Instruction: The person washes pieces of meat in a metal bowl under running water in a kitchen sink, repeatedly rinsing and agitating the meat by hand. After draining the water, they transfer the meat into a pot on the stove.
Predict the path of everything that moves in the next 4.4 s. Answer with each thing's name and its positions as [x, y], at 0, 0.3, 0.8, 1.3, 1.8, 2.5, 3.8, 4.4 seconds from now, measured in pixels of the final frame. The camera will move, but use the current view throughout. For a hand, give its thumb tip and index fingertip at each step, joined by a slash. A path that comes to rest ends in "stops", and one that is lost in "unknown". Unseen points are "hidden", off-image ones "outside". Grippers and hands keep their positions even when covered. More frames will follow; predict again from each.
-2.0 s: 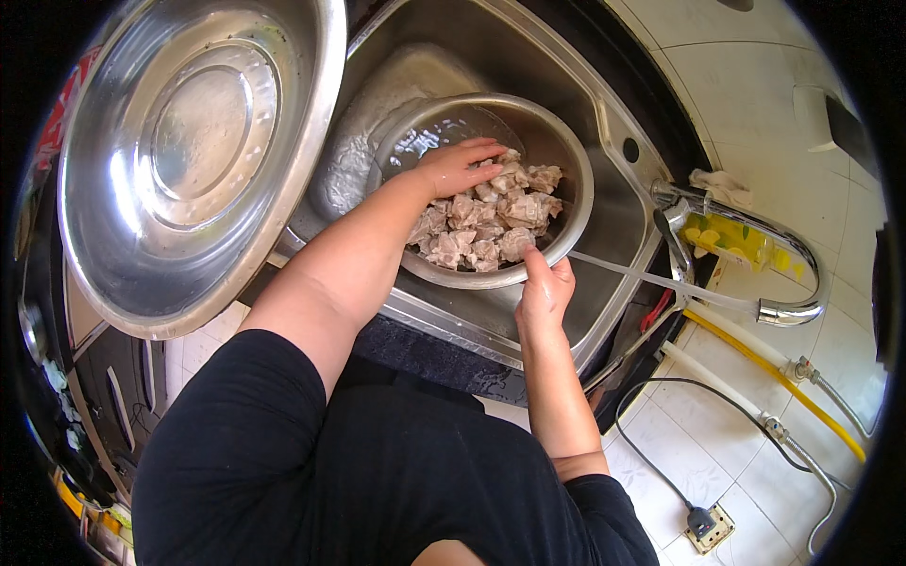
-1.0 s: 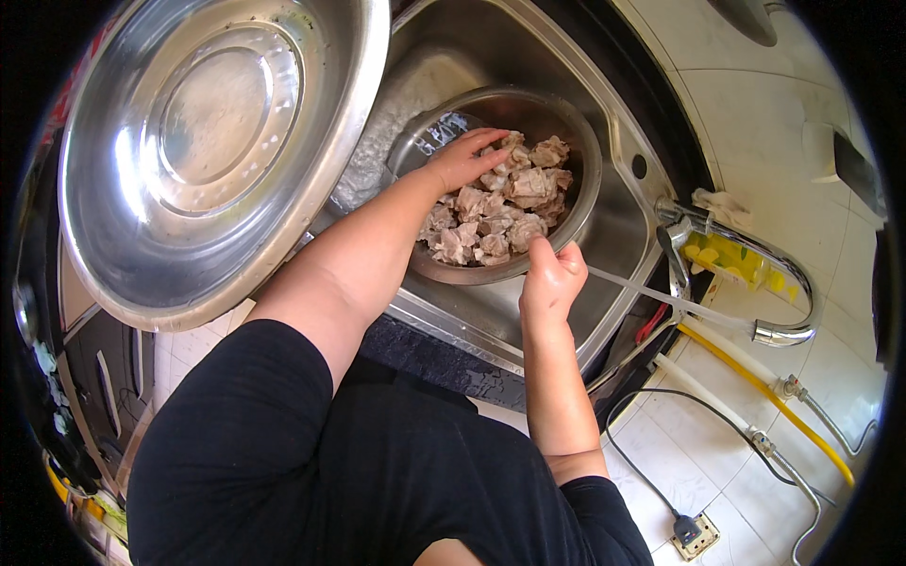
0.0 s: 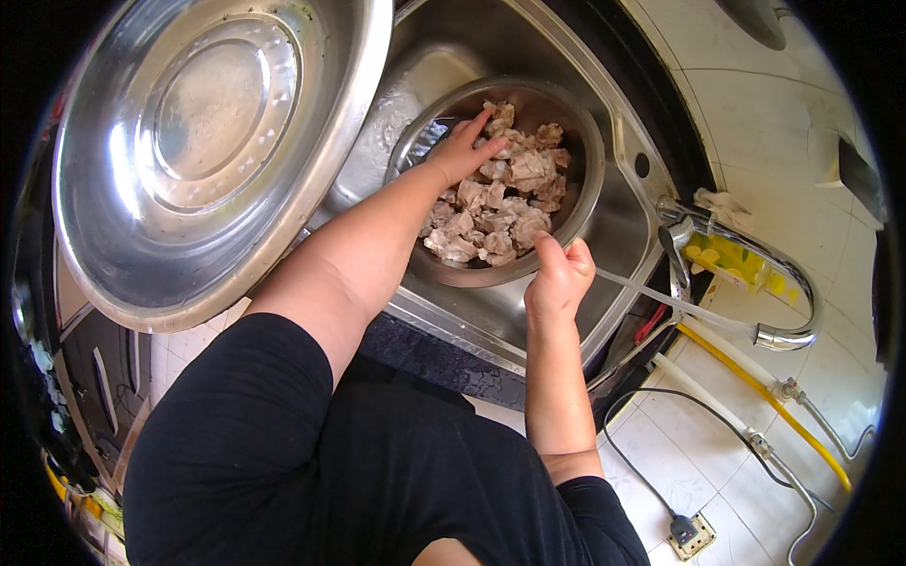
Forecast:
small steel bowl: [494, 183] [492, 181] [493, 182] [490, 176] [485, 174] [485, 174] [504, 211] [504, 211]
right hand: [543, 233]/[547, 252] [539, 233]/[543, 244] [539, 232]/[543, 245] [537, 216]/[542, 235] [535, 214]/[536, 234] [536, 207]/[538, 232] [526, 204]/[536, 188] [540, 229]/[527, 230]

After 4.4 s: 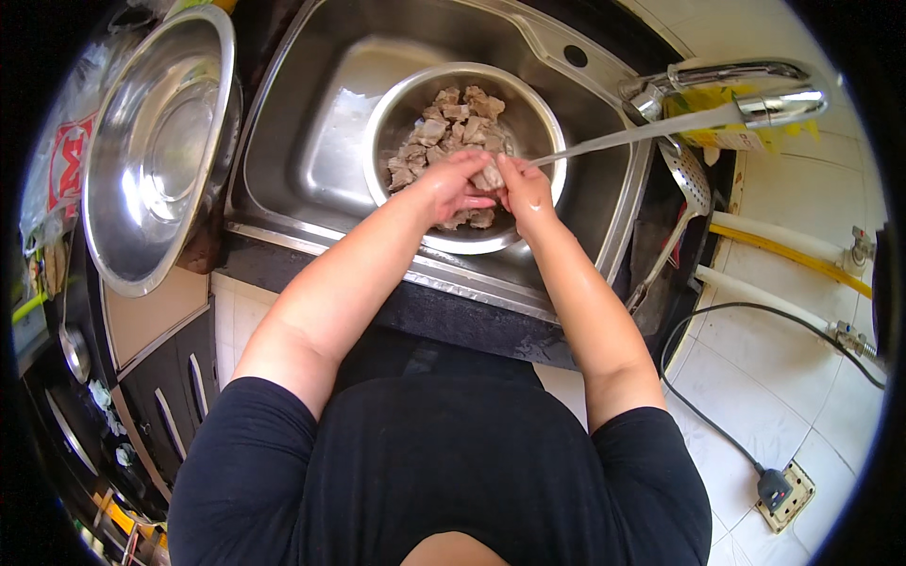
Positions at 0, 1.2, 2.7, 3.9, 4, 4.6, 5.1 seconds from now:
pile of meat chunks: [453, 150] [453, 151] [454, 151] [467, 162] stops
left hand: [485, 156]/[492, 158] [488, 163]/[496, 164] [494, 160]/[489, 154] [465, 136]/[461, 124] [430, 129]/[418, 118] [448, 144]/[440, 152] [437, 113]/[460, 133]
right hand: [501, 159]/[493, 168] [501, 148]/[497, 148] [514, 151]/[508, 148] [545, 167]/[545, 162] [560, 169]/[561, 163] [515, 136]/[522, 123] [484, 109]/[471, 129]

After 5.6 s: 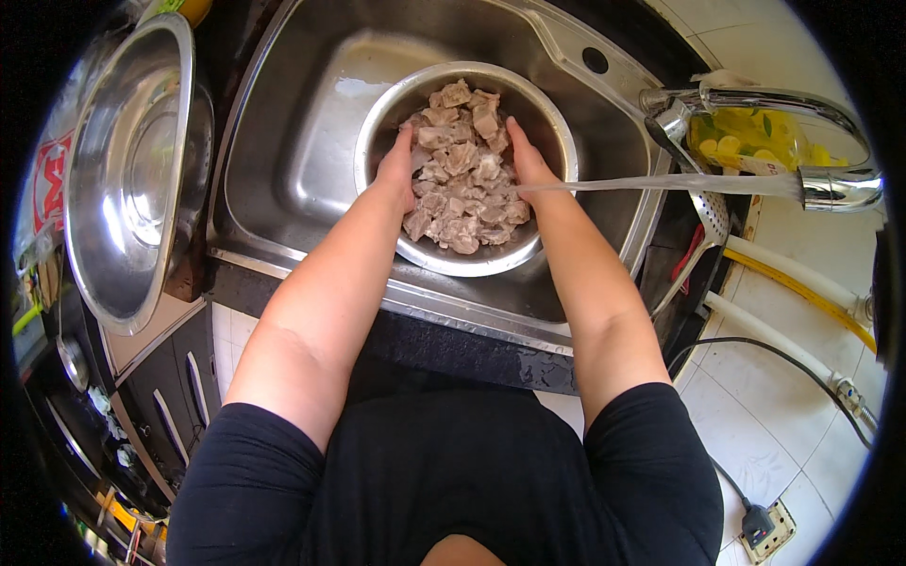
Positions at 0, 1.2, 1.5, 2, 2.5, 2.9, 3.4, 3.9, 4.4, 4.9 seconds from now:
left hand: [414, 128]/[425, 146] [460, 146]/[439, 146] [457, 112]/[427, 100] [451, 93]/[456, 125] [428, 132]/[434, 152] [429, 107]/[453, 132] [432, 124]/[434, 143] [433, 121]/[421, 127] [447, 127]/[459, 150] [439, 111]/[412, 100]
right hand: [507, 125]/[496, 136] [518, 138]/[516, 144] [522, 116]/[511, 123] [510, 124]/[489, 140] [512, 137]/[499, 144] [502, 125]/[488, 132] [501, 126]/[489, 137] [519, 127]/[518, 121] [497, 142]/[479, 153] [522, 127]/[519, 132]

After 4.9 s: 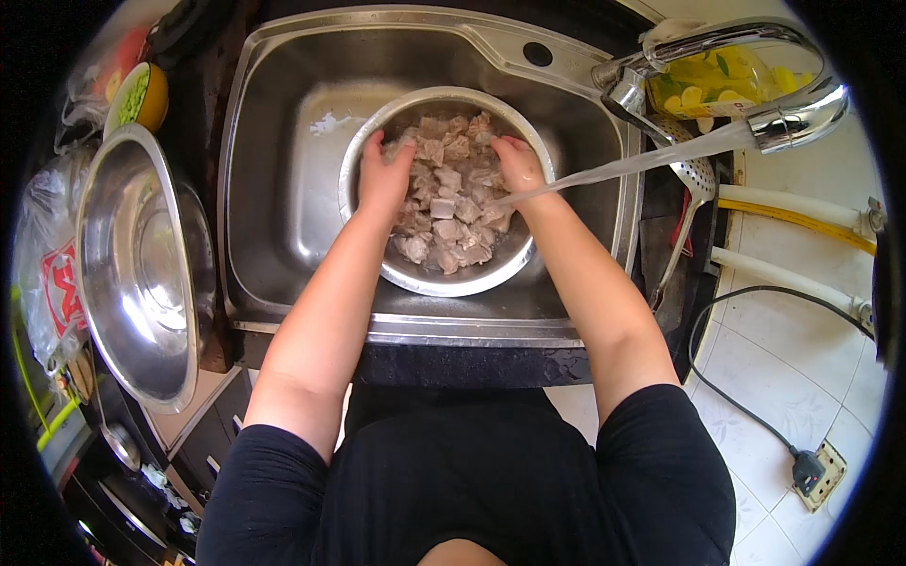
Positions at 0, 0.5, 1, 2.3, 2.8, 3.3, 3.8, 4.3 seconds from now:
small scrap of meat: hidden hidden hidden [426, 160] [430, 155] [469, 181] hidden hidden
left hand: [407, 145]/[381, 140] [403, 149]/[412, 161] [419, 161]/[431, 178] [420, 159]/[412, 157] [416, 148]/[426, 144] [465, 180]/[466, 177] [453, 208]/[445, 196] [141, 291]/[133, 283]
right hand: [490, 137]/[490, 141] [451, 157]/[452, 160] [480, 150]/[467, 162] [510, 161]/[505, 159] [517, 181]/[512, 181] [498, 199]/[491, 196] [497, 220]/[492, 215] [505, 220]/[504, 215]

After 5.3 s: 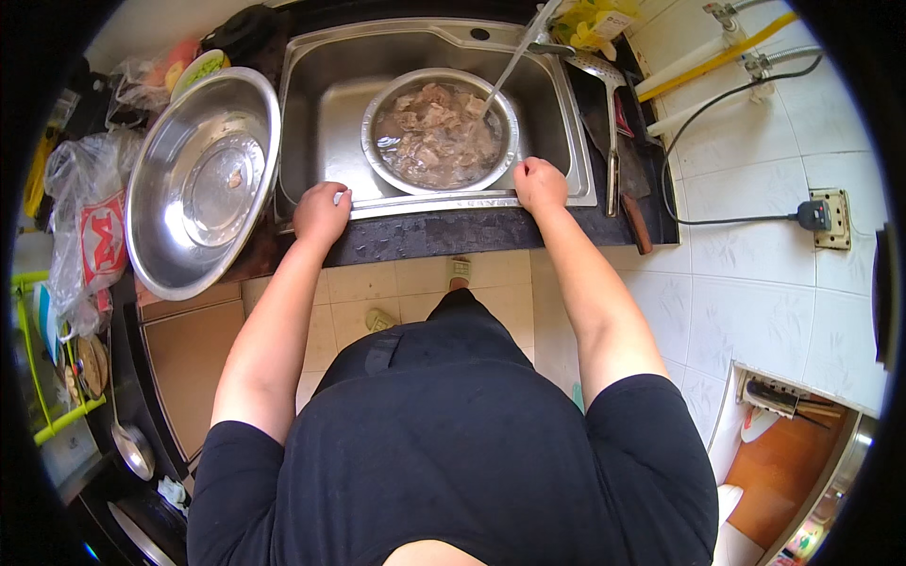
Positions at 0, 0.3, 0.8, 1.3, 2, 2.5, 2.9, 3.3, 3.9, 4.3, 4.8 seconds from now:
light blue and grey rags: [173, 494] [173, 494] [173, 494] [173, 494] [173, 494] [178, 489] [196, 443] [234, 387] [335, 223] [549, 199] [589, 181]
left hand: [345, 192]/[341, 191] [349, 192]/[344, 182] [273, 280]/[259, 266] [232, 403]/[217, 407] [208, 486]/[204, 499] [178, 487]/[175, 495] [196, 445]/[194, 442] [185, 410]/[208, 393] [236, 341]/[252, 328] [312, 280]/[328, 269] [354, 255]/[365, 248]
right hand: [521, 163]/[525, 169] [517, 165]/[520, 168] [485, 162]/[481, 146] [289, 282]/[275, 284] [225, 347]/[212, 347] [219, 398]/[212, 392] [216, 414]/[213, 401] [227, 387]/[230, 360] [342, 248]/[342, 220] [552, 222]/[556, 205] [595, 198]/[605, 174]

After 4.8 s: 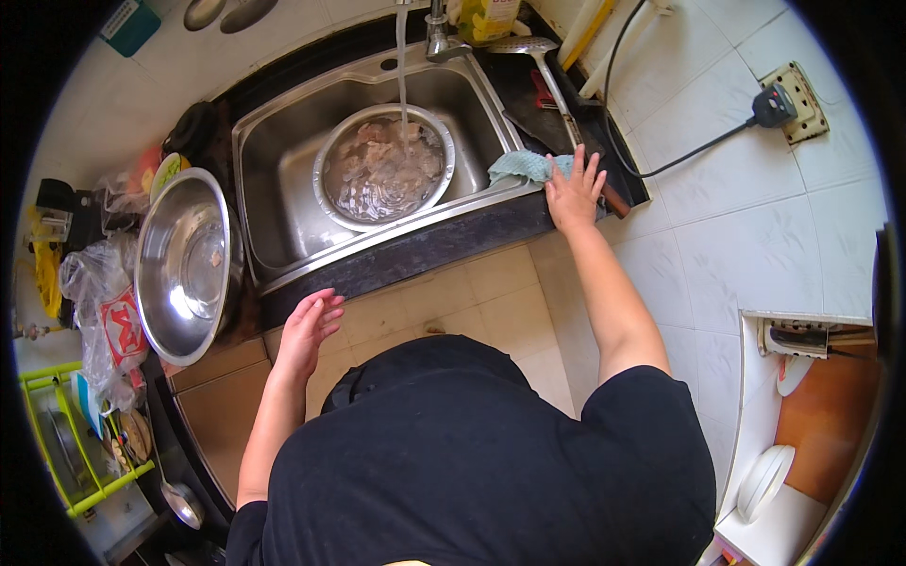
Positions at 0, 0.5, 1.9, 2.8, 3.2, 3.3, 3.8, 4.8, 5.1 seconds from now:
left hand: [320, 301]/[332, 293] [317, 283]/[330, 272] [319, 202]/[329, 194] [303, 192]/[315, 187] [302, 201]/[315, 196] stops
right hand: [550, 184]/[552, 156] [547, 186]/[548, 156] [443, 141]/[452, 130] [434, 134]/[437, 119] [435, 132]/[441, 112] stops

